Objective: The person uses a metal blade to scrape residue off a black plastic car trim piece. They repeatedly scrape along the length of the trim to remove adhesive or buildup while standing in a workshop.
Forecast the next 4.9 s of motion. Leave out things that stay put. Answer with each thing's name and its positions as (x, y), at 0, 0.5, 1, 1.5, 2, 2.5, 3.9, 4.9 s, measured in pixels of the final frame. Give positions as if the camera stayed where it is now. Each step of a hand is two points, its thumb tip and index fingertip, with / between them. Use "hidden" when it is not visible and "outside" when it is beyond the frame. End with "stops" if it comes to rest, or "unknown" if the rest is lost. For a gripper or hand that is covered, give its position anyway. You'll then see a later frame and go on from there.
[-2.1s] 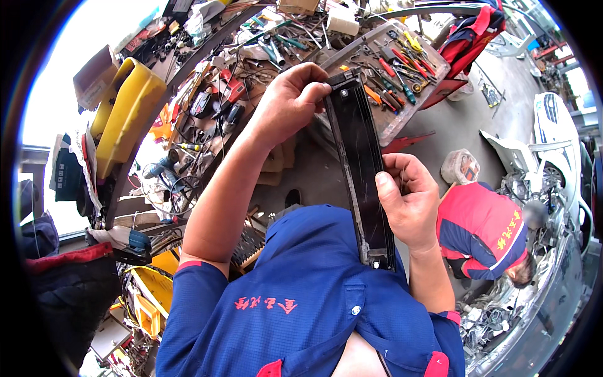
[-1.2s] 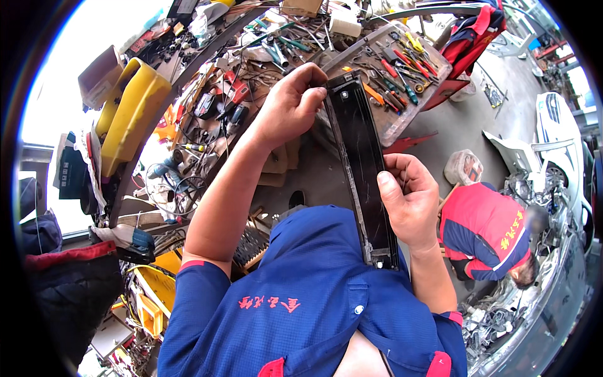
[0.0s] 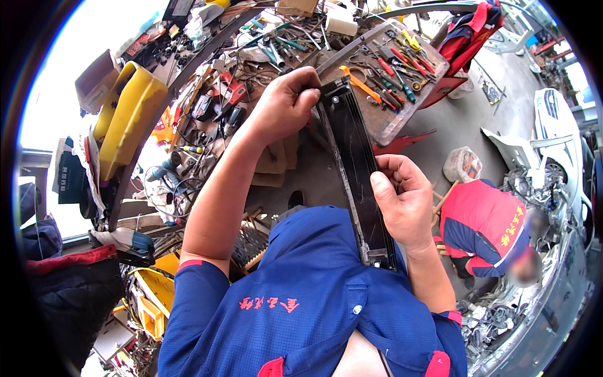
black plastic car trim piece: (356, 171) (355, 171) (354, 171) (347, 172) (343, 173) (346, 176) (347, 175) (317, 190)
left hand: (315, 95)/(317, 93) (314, 87)/(311, 82) (308, 65)/(308, 69) (290, 98)/(295, 101) (295, 99)/(299, 102) (300, 84)/(301, 98) (298, 96)/(303, 106) (295, 150)/(301, 139)
right hand: (374, 175)/(374, 164) (370, 172)/(372, 163) (371, 173)/(372, 165) (365, 179)/(365, 168) (362, 182)/(363, 169) (365, 185)/(367, 172) (365, 185)/(365, 171) (333, 195)/(334, 189)

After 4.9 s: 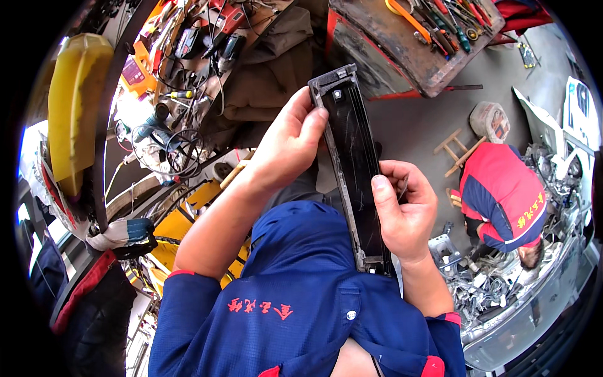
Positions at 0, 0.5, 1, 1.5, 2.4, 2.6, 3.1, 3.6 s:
black plastic car trim piece: (354, 167) (333, 151) (353, 146) (375, 153) (372, 171) (371, 170) (375, 167) (377, 163)
metal scraper blade: hidden hidden (393, 144) (373, 159) (365, 191) (356, 205) (361, 217) (378, 177)
left hand: (324, 104)/(330, 86) (327, 161)/(339, 157) (339, 162)/(358, 152) (355, 177)/(378, 159) (348, 197)/(368, 189) (347, 189)/(366, 190) (370, 189)/(365, 189) (356, 192)/(372, 188)
right hand: (377, 179)/(378, 168) (354, 150)/(353, 142) (404, 166)/(404, 130) (383, 175)/(383, 145) (374, 212)/(367, 182) (369, 231)/(360, 199) (370, 242)/(364, 211) (385, 200)/(386, 166)

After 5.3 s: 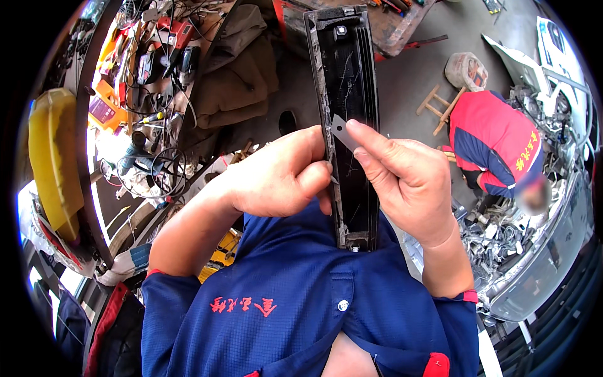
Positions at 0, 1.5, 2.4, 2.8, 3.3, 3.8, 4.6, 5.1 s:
metal scraper blade: (345, 133) (341, 130) (340, 155) (341, 150) (343, 158) (340, 148) (338, 158) (345, 157)
left hand: (323, 169)/(353, 161) (318, 171)/(349, 164) (318, 170)/(350, 161) (322, 171)/(352, 159) (313, 170)/(346, 163) (317, 173)/(349, 163) (316, 166)/(349, 155) (335, 157)/(353, 154)
right hand: (360, 157)/(352, 125) (358, 155)/(349, 123) (361, 177)/(347, 149) (362, 172)/(350, 144) (360, 185)/(346, 158) (362, 172)/(351, 140) (358, 178)/(347, 151) (366, 179)/(357, 152)

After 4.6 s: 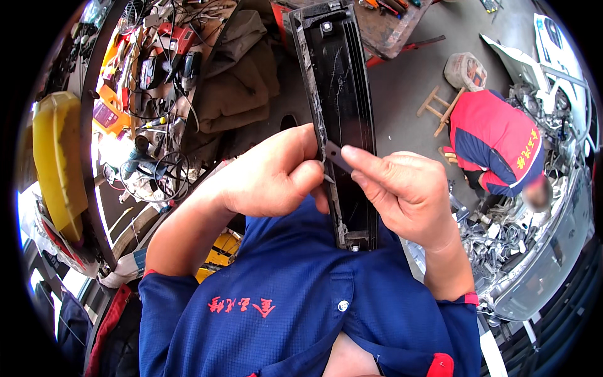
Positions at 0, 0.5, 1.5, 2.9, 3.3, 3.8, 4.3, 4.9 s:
black plastic car trim piece: (343, 123) (351, 118) (369, 116) (395, 105) (393, 109) (394, 118) (393, 115) (387, 110)
metal scraper blade: (338, 157) (345, 156) (366, 150) (396, 139) (397, 127) (391, 136) (393, 134) (420, 148)
left hand: (317, 166)/(349, 155) (335, 157)/(353, 154) (348, 160)/(370, 158) (372, 152)/(396, 147) (369, 161)/(394, 152) (366, 168)/(394, 157) (365, 167)/(392, 155) (361, 161)/(391, 146)
right hand: (358, 177)/(347, 150) (366, 178)/(356, 151) (389, 176)/(379, 145) (419, 161)/(409, 133) (416, 151)/(407, 120) (414, 161)/(408, 132) (412, 162)/(405, 133) (439, 172)/(436, 135)

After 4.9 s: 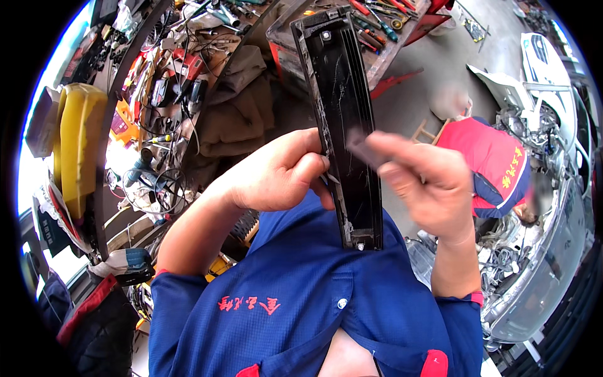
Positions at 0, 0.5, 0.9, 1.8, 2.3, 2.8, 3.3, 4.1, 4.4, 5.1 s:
black plastic car trim piece: (344, 126) (375, 121) (410, 122) (411, 124) (400, 126) (391, 127) (402, 127) (414, 125) (406, 127) (421, 132)
metal scraper blade: (363, 149) (419, 123) (444, 137) (441, 135) hidden hidden hidden hidden hidden hidden
left hand: (321, 166)/(350, 157) (344, 147)/(373, 135) (389, 152)/(390, 138) (363, 130)/(359, 145) (365, 179)/(381, 155) (351, 177)/(362, 166) (354, 181)/(373, 175) (350, 193)/(367, 191) (346, 187)/(360, 180) (353, 195)/(363, 192)
right hand: (382, 168)/(375, 136) (387, 131)/(388, 106) (419, 140)/(425, 128) (415, 137)/(424, 128) (402, 133)/(415, 128) (398, 135)/(410, 128) (404, 133)/(415, 127) (412, 129)/(423, 123) (408, 132)/(419, 127) (418, 132)/(430, 126)

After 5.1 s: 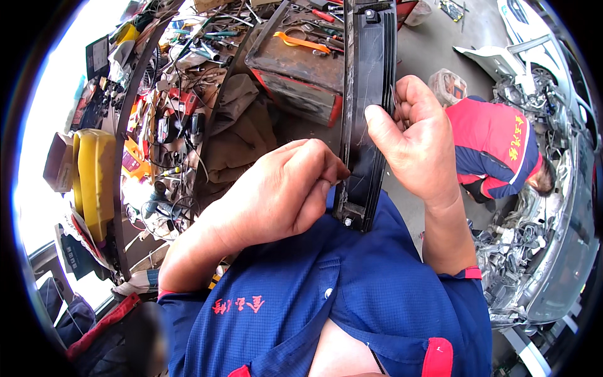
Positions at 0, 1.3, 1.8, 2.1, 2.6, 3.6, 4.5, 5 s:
black plastic car trim piece: (368, 111) (373, 111) (386, 66) (350, 88) (325, 122) (401, 131) (415, 147) (438, 160)
metal scraper blade: hidden hidden (427, 86) (379, 99) hidden hidden hidden (476, 193)
left hand: (313, 184)/(319, 179) (308, 160)/(311, 156) (265, 150)/(267, 141) (266, 142)/(262, 146) (304, 144)/(301, 136) (397, 79)/(400, 101) (410, 136)/(406, 137) (419, 124)/(433, 101)
right hand: (370, 113)/(384, 105) (375, 108)/(388, 107) (389, 81)/(396, 75) (351, 100)/(359, 97) (321, 139)/(328, 132) (395, 153)/(399, 142) (461, 157)/(448, 145) (466, 202)/(457, 195)

